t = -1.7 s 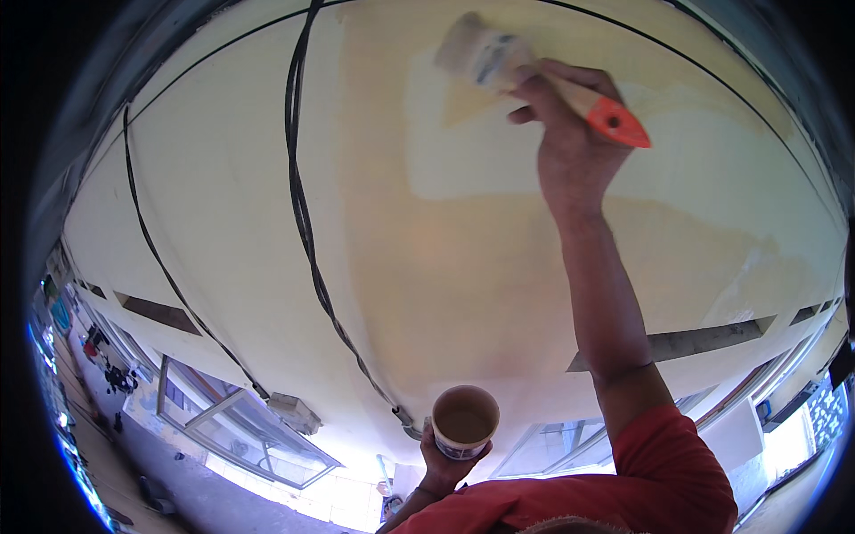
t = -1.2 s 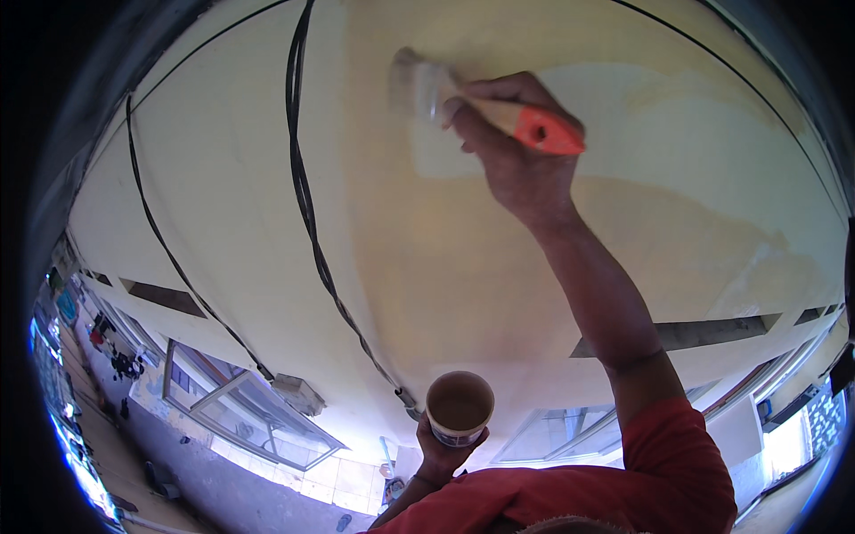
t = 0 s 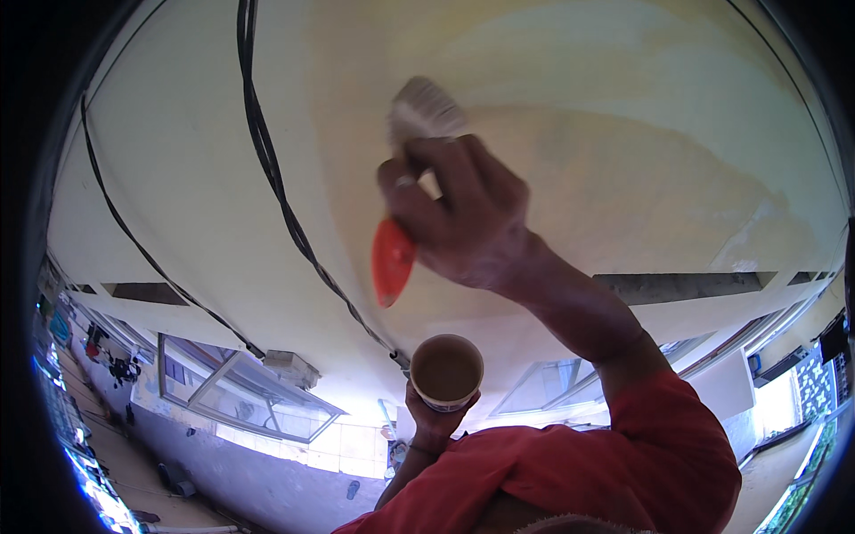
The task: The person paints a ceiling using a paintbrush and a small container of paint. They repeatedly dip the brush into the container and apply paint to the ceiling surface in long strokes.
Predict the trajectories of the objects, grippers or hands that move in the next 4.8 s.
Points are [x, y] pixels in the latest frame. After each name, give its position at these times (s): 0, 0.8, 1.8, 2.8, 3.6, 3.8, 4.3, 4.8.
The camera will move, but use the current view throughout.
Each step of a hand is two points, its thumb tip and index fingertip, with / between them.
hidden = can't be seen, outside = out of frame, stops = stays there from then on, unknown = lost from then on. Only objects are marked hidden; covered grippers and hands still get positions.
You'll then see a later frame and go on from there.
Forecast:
paintbrush with orange-tipped handle: [414, 184] [544, 125] [403, 129] [670, 79] [773, 87] [574, 24] [763, 171] [633, 161]
left hand: [440, 383]/[446, 355] [419, 374]/[449, 358] [411, 373]/[446, 356] [422, 373]/[452, 358] [427, 367]/[465, 354] [432, 362]/[470, 350] stops
right hand: [399, 196]/[403, 182] [534, 113]/[533, 102] [390, 139]/[391, 136] [638, 74]/[650, 67] [762, 69]/[767, 67] [558, 27]/[564, 15] [750, 154]/[759, 157] [606, 153]/[623, 146]

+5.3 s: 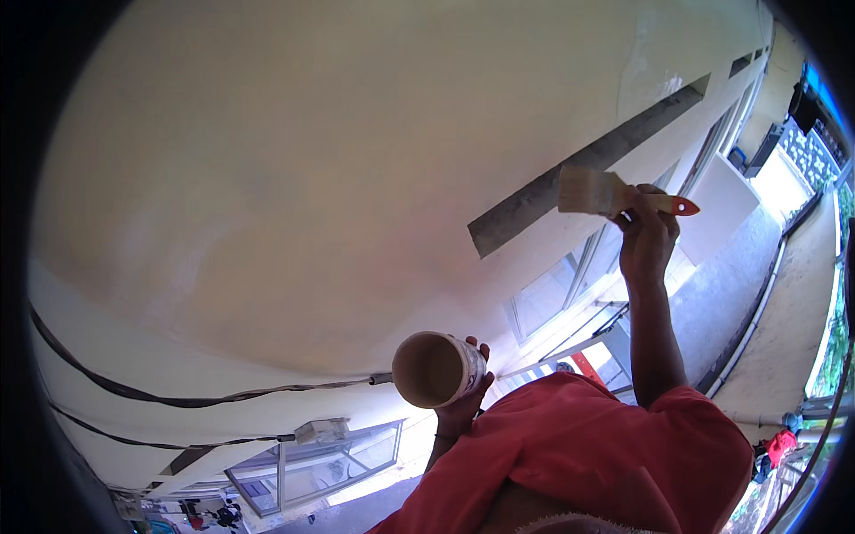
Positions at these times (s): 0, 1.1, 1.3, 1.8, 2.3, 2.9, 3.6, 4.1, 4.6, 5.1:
paintbrush with orange-tipped handle: [628, 199] [647, 265] [632, 279] [581, 286] [568, 294] [611, 271] [556, 291] [578, 265] outside hidden
small plastic paint container: [437, 370] [532, 319] [547, 311] [553, 313] [549, 313] [554, 309] [531, 305] [528, 298] [503, 303] [490, 313]
left hand: [420, 367]/[449, 339] [505, 312]/[529, 299] [495, 298]/[530, 283] [504, 299]/[537, 286] [502, 300]/[531, 287] [503, 297]/[532, 284] [493, 300]/[523, 287] [487, 294]/[521, 280] [469, 304]/[508, 286] [460, 314]/[497, 294]
right hand: [636, 195]/[638, 185] [660, 262]/[663, 245] [616, 287]/[629, 264] [566, 293]/[571, 275] [557, 306]/[559, 288] [606, 273]/[610, 257] [546, 296]/[553, 284] [583, 254]/[578, 255] outside unknown

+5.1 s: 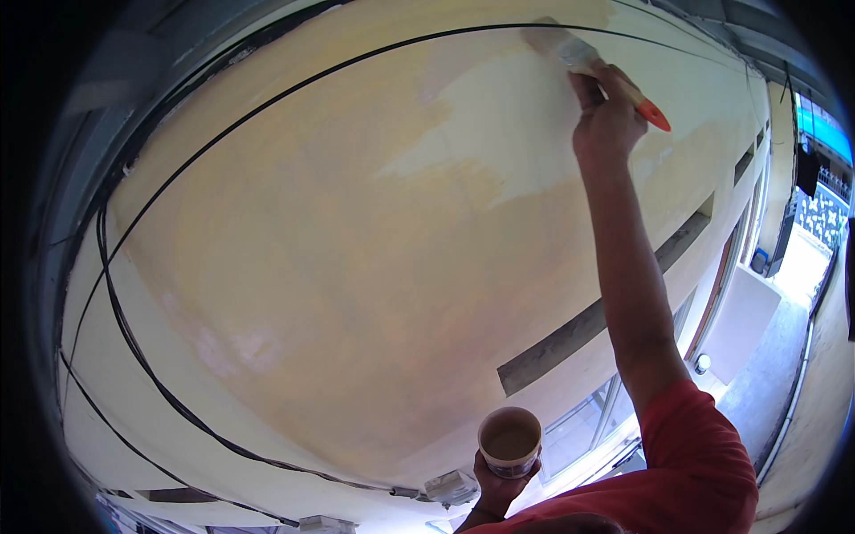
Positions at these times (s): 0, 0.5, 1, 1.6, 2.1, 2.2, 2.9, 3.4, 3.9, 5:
paintbrush with orange-tipped handle: [598, 71] [617, 39] [629, 28] [523, 74] [641, 133] [599, 145] [600, 183] [663, 151] [600, 161] [637, 118]
small plastic paint container: [510, 442] [508, 448] [505, 446] [510, 445] [499, 459] [498, 460] [478, 472] [483, 472] [481, 467] [492, 459]
left hand: [484, 441]/[518, 426] [479, 448]/[516, 432] [478, 443]/[516, 427] [482, 444]/[516, 428] [480, 461]/[504, 445] [479, 462]/[503, 444] [453, 474]/[486, 454] [458, 472]/[492, 454] [462, 464]/[495, 448] [474, 458]/[507, 443]
right hand: [601, 65]/[605, 63] [620, 37]/[621, 34] [630, 19]/[633, 21] [528, 71]/[523, 63] [648, 128]/[649, 125] [611, 148]/[608, 138] [594, 185]/[604, 171] [655, 150]/[662, 141] [589, 166]/[594, 151] [628, 125]/[632, 119]

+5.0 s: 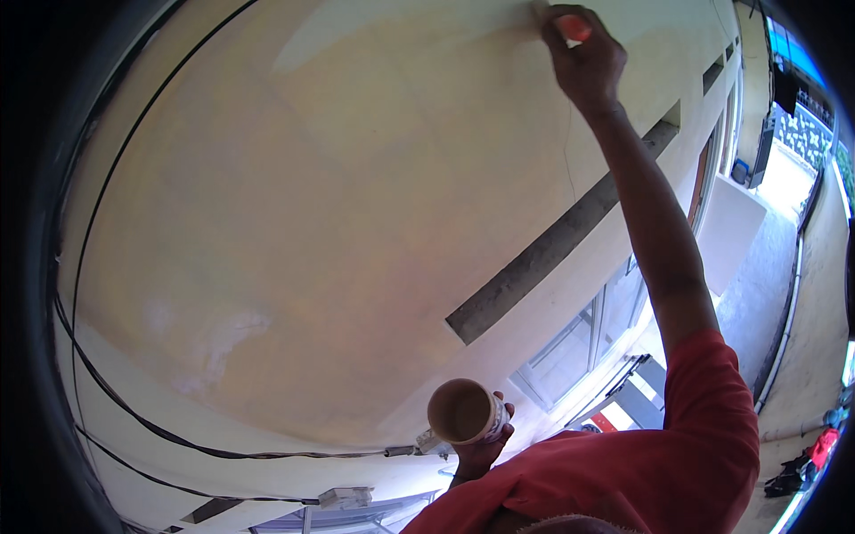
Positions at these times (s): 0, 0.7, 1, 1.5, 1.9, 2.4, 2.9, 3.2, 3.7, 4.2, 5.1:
paintbrush with orange-tipped handle: [557, 19] [635, 1] [427, 19] outside [327, 34] outside [337, 55] outside outside outside [507, 100]
left hand: [448, 413]/[479, 394] [444, 420]/[473, 399] [438, 416]/[470, 393] [439, 419]/[468, 398] [435, 420]/[465, 398] [437, 422]/[465, 398] [437, 420]/[463, 399] [438, 415]/[465, 393] stops
right hand: [547, 28]/[552, 21] outside [427, 27]/[416, 18] outside [338, 40]/[315, 34] outside [344, 61]/[325, 56] outside outside outside [503, 105]/[494, 96]

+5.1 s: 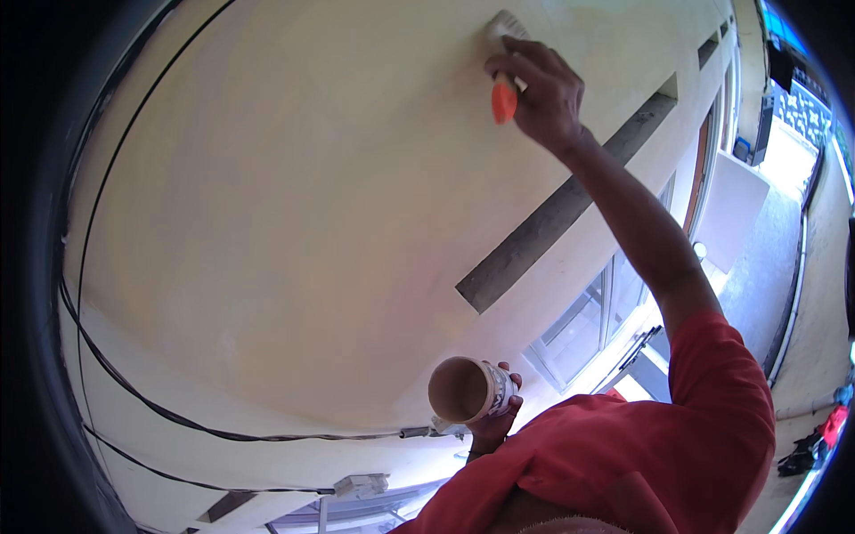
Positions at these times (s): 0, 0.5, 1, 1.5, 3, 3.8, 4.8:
paintbrush with orange-tipped handle: [505, 67] outside outside [152, 231] [192, 180] outside outside
left hand: [459, 390]/[484, 364] [454, 393]/[483, 371] [452, 391]/[479, 370] [446, 395]/[471, 372] [441, 402]/[467, 379] [453, 391]/[479, 370] unknown
right hand: [501, 71]/[492, 62] outside outside [155, 228]/[145, 238] [179, 201]/[176, 178] outside outside

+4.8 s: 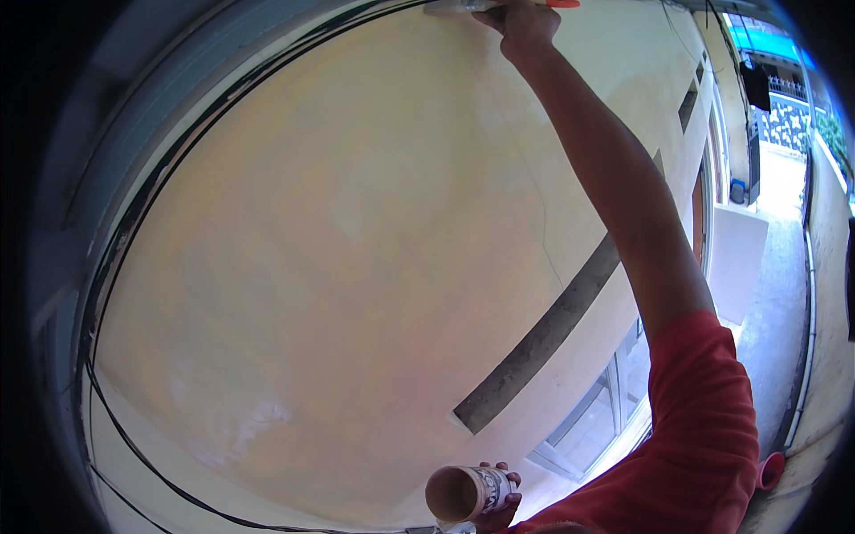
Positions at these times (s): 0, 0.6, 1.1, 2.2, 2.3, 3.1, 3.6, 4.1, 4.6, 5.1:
paintbrush with orange-tipped handle: [500, 4] [578, 4] [598, 34] [558, 181] [580, 138] [623, 219] [551, 333] [527, 394] [546, 297] [530, 213]
small plastic paint container: hidden hidden hidden [475, 492] [477, 491] [475, 498] [469, 506] [469, 510] [480, 504] [474, 504]
right hand: outside outside [590, 26]/[595, 26] [543, 184]/[549, 175] [570, 143]/[573, 133] [611, 216]/[613, 211] [542, 340]/[544, 335] [516, 400]/[521, 397] [531, 294]/[533, 291] [516, 211]/[528, 200]

